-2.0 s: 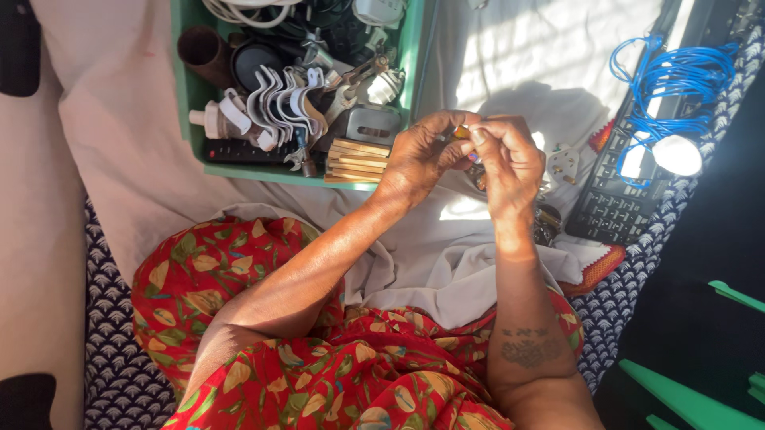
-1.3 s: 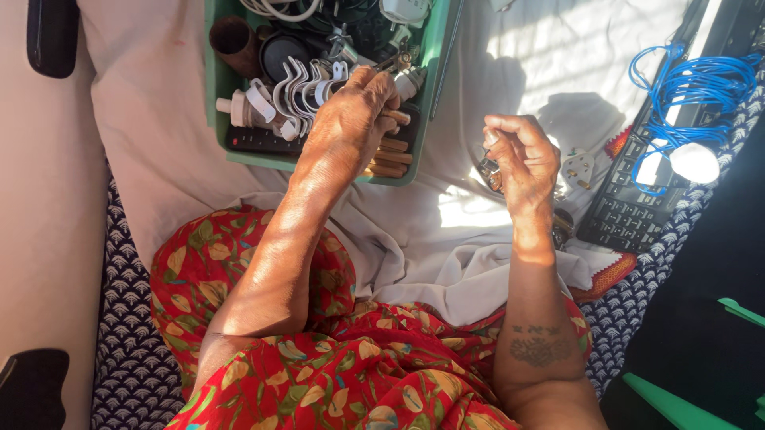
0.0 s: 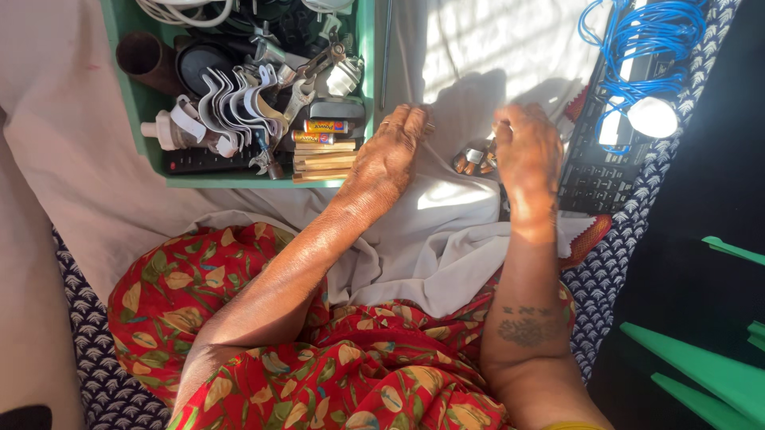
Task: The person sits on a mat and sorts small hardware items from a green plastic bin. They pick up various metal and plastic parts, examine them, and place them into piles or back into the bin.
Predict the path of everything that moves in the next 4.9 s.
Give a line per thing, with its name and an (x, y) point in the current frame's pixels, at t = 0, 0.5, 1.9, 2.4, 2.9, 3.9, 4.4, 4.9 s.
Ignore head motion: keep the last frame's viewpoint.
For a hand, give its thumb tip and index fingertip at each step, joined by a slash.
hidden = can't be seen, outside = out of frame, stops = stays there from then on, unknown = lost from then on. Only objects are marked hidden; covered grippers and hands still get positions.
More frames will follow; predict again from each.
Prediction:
white three-pin plug: (530, 132) (530, 132) (469, 113) (333, 22) (308, 26) (315, 43) (310, 40) (305, 38)
white rectangular switch: hidden hidden outside outside outside outside outside (347, 10)
left hand: (410, 136)/(423, 110) (410, 153)/(426, 131) (441, 146)/(435, 91) (311, 45)/outside (286, 48)/outside (314, 65)/(311, 7) (323, 61)/outside (419, 157)/(442, 119)
right hand: (499, 125)/(502, 119) (534, 187)/(527, 172) (499, 108)/(479, 110) (473, 108)/(462, 94) (468, 73)/(468, 58) (375, 5)/outside (412, 51)/(402, 24) (500, 173)/(515, 128)

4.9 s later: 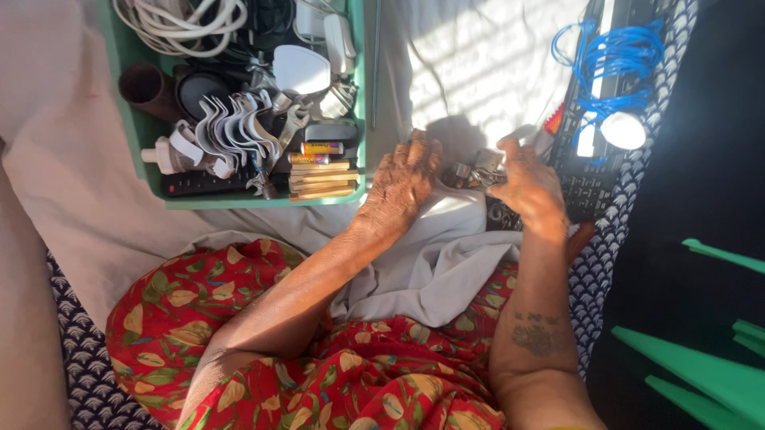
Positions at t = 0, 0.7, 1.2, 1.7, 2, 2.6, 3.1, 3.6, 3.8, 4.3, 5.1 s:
brown wooden knob: (454, 174) (454, 174) (454, 174) (442, 160) (423, 152) (374, 134) (317, 112) stops
brown wooden knob: (465, 182) (465, 182) hidden hidden hidden (455, 123) hidden hidden hidden hidden (291, 111)
bunch of metal keys: (484, 174) (469, 134) stops
left hand: (413, 177)/(433, 141) (409, 166)/(419, 144) (410, 158)/(418, 137) (418, 153)/(426, 134) (455, 159)/(451, 130) (325, 114)/(325, 89) (432, 166)/(442, 132) (312, 112)/(309, 85) (304, 124)/(307, 97) (312, 127)/(305, 95) (414, 147)/(414, 133)
right hand: (491, 189)/(503, 146) (483, 144)/(477, 128) (485, 178)/(474, 168) (444, 178)/(450, 160) (464, 147)/(455, 143) (453, 139)/(454, 107) (439, 158)/(436, 129) (459, 137)/(450, 122) (460, 138)/(452, 122) (471, 129)/(468, 115) (470, 148)/(468, 138)

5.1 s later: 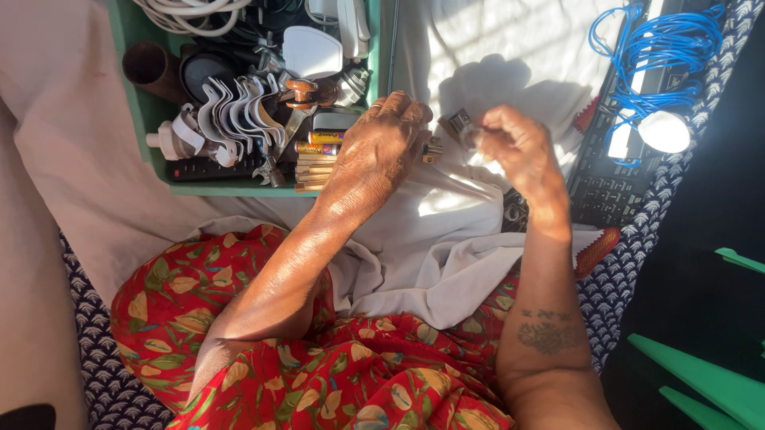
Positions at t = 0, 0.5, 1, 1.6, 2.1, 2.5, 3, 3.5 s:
small black bowl of hardware: (515, 210) (515, 210) (515, 210) (515, 210) (515, 210) (515, 210) (511, 200) (523, 147)
left hand: (423, 134)/(423, 119) (423, 134)/(418, 119) (416, 143)/(426, 123) (417, 152)/(436, 132) (305, 145)/(307, 139) (329, 158)/(328, 145) (424, 194)/(426, 180) (445, 176)/(451, 135)
right hand: (482, 138)/(481, 128) (497, 134)/(487, 121) (463, 147)/(471, 137) (457, 154)/(451, 145) (464, 130)/(463, 114) (516, 156)/(518, 140) (525, 182)/(517, 170) (547, 123)/(542, 114)

